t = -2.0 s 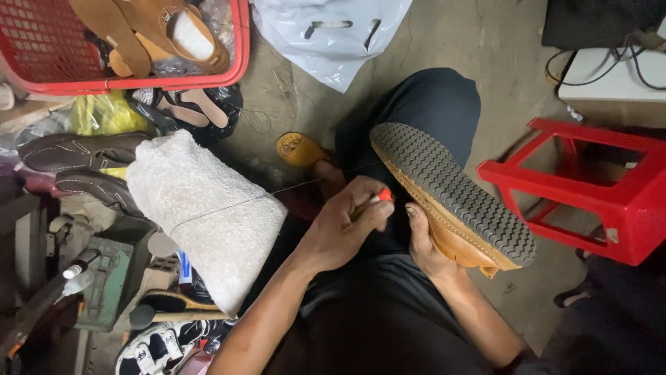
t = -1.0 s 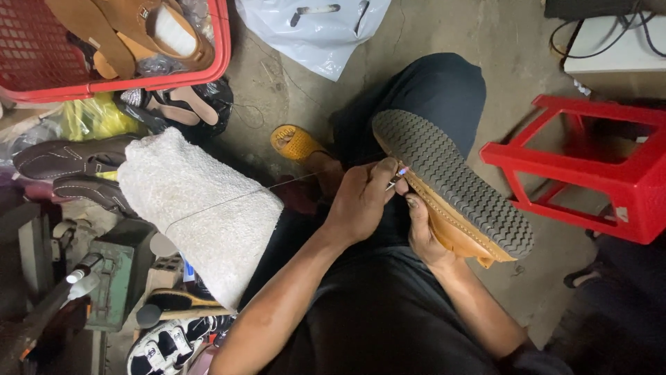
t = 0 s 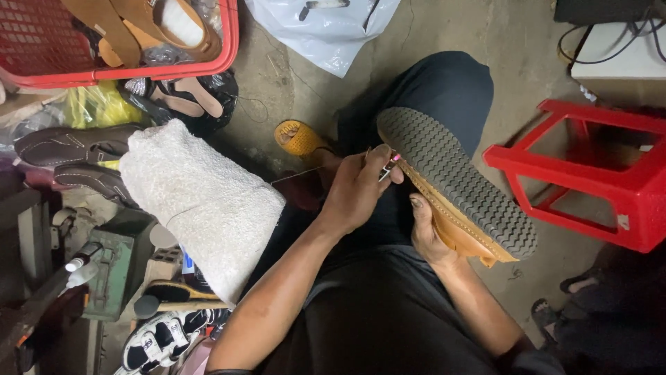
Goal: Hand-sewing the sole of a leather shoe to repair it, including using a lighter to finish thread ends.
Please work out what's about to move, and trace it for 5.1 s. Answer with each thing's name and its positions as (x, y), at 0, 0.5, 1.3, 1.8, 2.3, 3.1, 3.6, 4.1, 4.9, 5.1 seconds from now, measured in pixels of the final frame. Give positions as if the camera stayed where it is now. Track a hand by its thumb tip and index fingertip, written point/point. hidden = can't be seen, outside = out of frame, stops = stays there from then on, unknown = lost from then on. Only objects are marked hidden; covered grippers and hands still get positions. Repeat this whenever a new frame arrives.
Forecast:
tan leather shoe: (456, 187) (463, 185) (463, 183) (474, 178) (478, 172) (333, 221) (299, 240) (272, 252) (236, 272) (246, 264)
lighter with red top: (389, 167) (387, 167) (383, 169) (335, 160) (341, 180) (115, 293) (112, 273) (104, 278) stops
wooden-handled sewing awl: hidden hidden hidden hidden hidden (103, 333) (111, 299) (127, 312) (170, 348) (156, 354)
left hand: (393, 147)/(409, 176) (381, 148)/(402, 173) (403, 152)/(399, 146) (370, 158)/(365, 144) (366, 181)/(358, 160) (108, 300)/(121, 303) (120, 271)/(120, 276) (169, 307)/(163, 273) (173, 338)/(153, 335) (167, 348)/(149, 331)
right hand: (413, 195)/(426, 190) (426, 187)/(441, 181) (432, 186)/(435, 184) (451, 182)/(451, 178) (471, 172)/(487, 153) (335, 228)/(340, 224) (305, 259)/(302, 256) (286, 278)/(280, 271) (236, 292)/(239, 294) (256, 288)/(256, 287)

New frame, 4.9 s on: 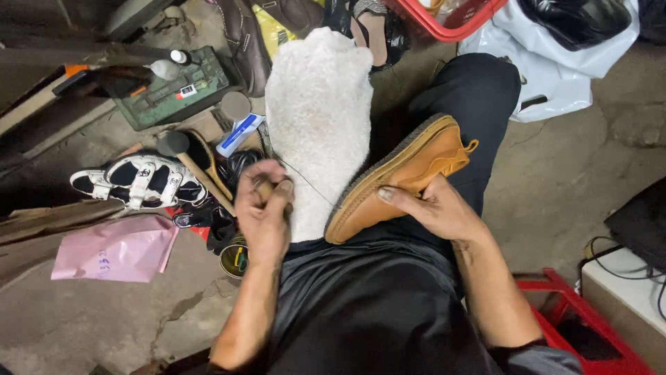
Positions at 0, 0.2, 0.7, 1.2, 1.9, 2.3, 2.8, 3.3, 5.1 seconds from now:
tan leather shoe: (401, 179) (401, 181) (393, 184) (389, 188) (389, 187) (394, 183) (393, 177) (394, 180) (398, 184)
wooden-handled sewing awl: (265, 190) (252, 183) (290, 241) (303, 234) (312, 229) (316, 223) (319, 219) (322, 214) (314, 216)
left hand: (274, 184)/(263, 166) (268, 186)/(261, 161) (285, 254)/(300, 233) (278, 262)/(305, 236) (258, 264)/(313, 235) (293, 261)/(289, 283) (288, 262)/(327, 233) (292, 232)/(316, 231) (308, 224)/(327, 216)
right hand: (380, 194)/(377, 197) (386, 205)/(382, 204) (381, 196)/(391, 212) (387, 200)/(384, 206) (389, 220)/(367, 212) (393, 222)/(375, 219) (385, 215)/(370, 215) (576, 164)/(586, 156) (398, 198)/(377, 181)

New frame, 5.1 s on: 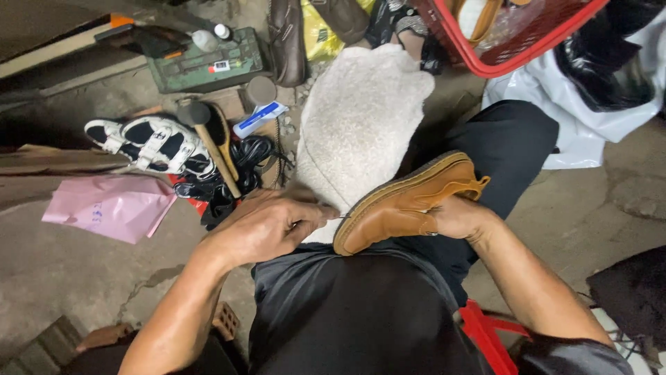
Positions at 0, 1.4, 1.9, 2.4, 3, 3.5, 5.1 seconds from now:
tan leather shoe: (408, 203) (404, 203) (404, 197) (402, 202) (402, 201) (448, 193) (421, 114)
tan leather shoe: (477, 19) (477, 19) (477, 19) (477, 19) (477, 19) (477, 19) outside
wooden-handled sewing awl: (328, 218) hidden (330, 200) (334, 208) (265, 170) (240, 156) (264, 103)
left hand: (321, 224)/(339, 220) (319, 232)/(332, 239) (337, 211)/(303, 202) (342, 222)/(320, 220) (302, 186)/(314, 189) (251, 160)/(246, 151) unknown
right hand: (405, 217)/(386, 196) (391, 219)/(380, 202) (405, 207)/(394, 203) (422, 207)/(417, 216) (442, 197)/(426, 216) (477, 204)/(472, 209) (453, 32)/(454, 31)

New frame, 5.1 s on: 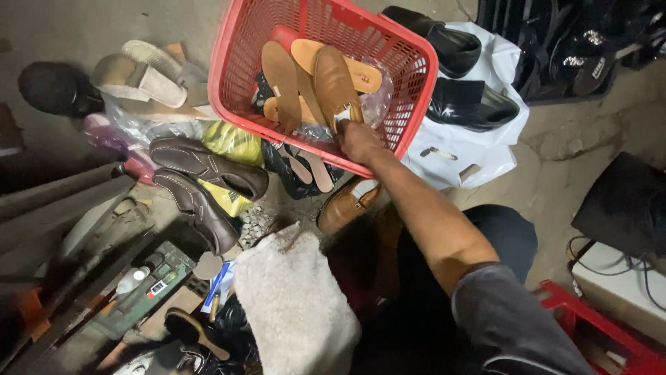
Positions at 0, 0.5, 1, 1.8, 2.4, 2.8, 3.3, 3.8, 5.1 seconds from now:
tan leather shoe: (337, 92) (387, 141) (541, 357) (520, 326) (543, 352) (529, 355) outside outside hidden
rubber mallet with wooden handle: hidden hidden (326, 268) (487, 339) (487, 369) (459, 321) (512, 318) (392, 340) (253, 278)
right hand: (339, 146)/(339, 139) (401, 171)/(399, 158) (537, 374)/(546, 363) (544, 332)/(534, 313) (572, 353)/(559, 326) (562, 347)/(549, 320) (587, 359)/(572, 331) outside/(644, 362) unknown

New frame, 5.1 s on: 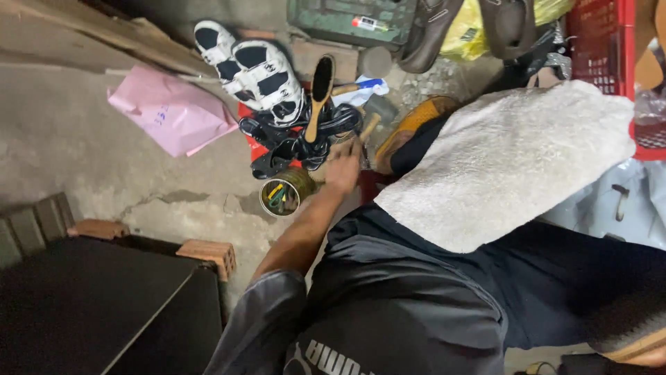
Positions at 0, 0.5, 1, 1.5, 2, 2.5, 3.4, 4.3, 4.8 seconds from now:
tan leather shoe: hidden (643, 280) outside outside (629, 216) (616, 209) outside outside outside
rubber mallet with wooden handle: (373, 120) (369, 133) (369, 133) hidden hidden hidden hidden hidden hidden
dark brown loafer: (508, 25) (508, 25) (508, 25) (508, 25) (508, 25) outside outside stops
left hand: (353, 162)/(356, 138) (341, 214)/(339, 206) (349, 181)/(350, 170) (405, 127)/(403, 119) (523, 55)/(519, 25) (528, 12)/(508, 20) outside outside outside

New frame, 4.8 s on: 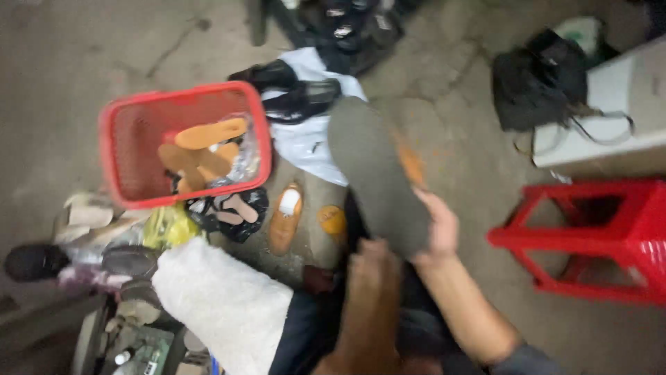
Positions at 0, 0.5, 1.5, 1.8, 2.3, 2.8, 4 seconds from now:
tan leather shoe: (285, 219) (285, 219) (284, 216) (310, 211) (213, 244) (191, 308) (225, 304)
tan leather shoe: (380, 177) (400, 187) (179, 164) stops
left hand: (421, 313)/(390, 241) (278, 177)/(339, 137) outside outside outside (223, 350)/(147, 317) outside/(171, 360)
right hand: (421, 194)/(409, 181) (548, 154)/(533, 133) (268, 200)/(277, 190) (307, 208)/(314, 204) (207, 232)/(211, 237) (196, 353)/(209, 362) (255, 266)/(261, 271)

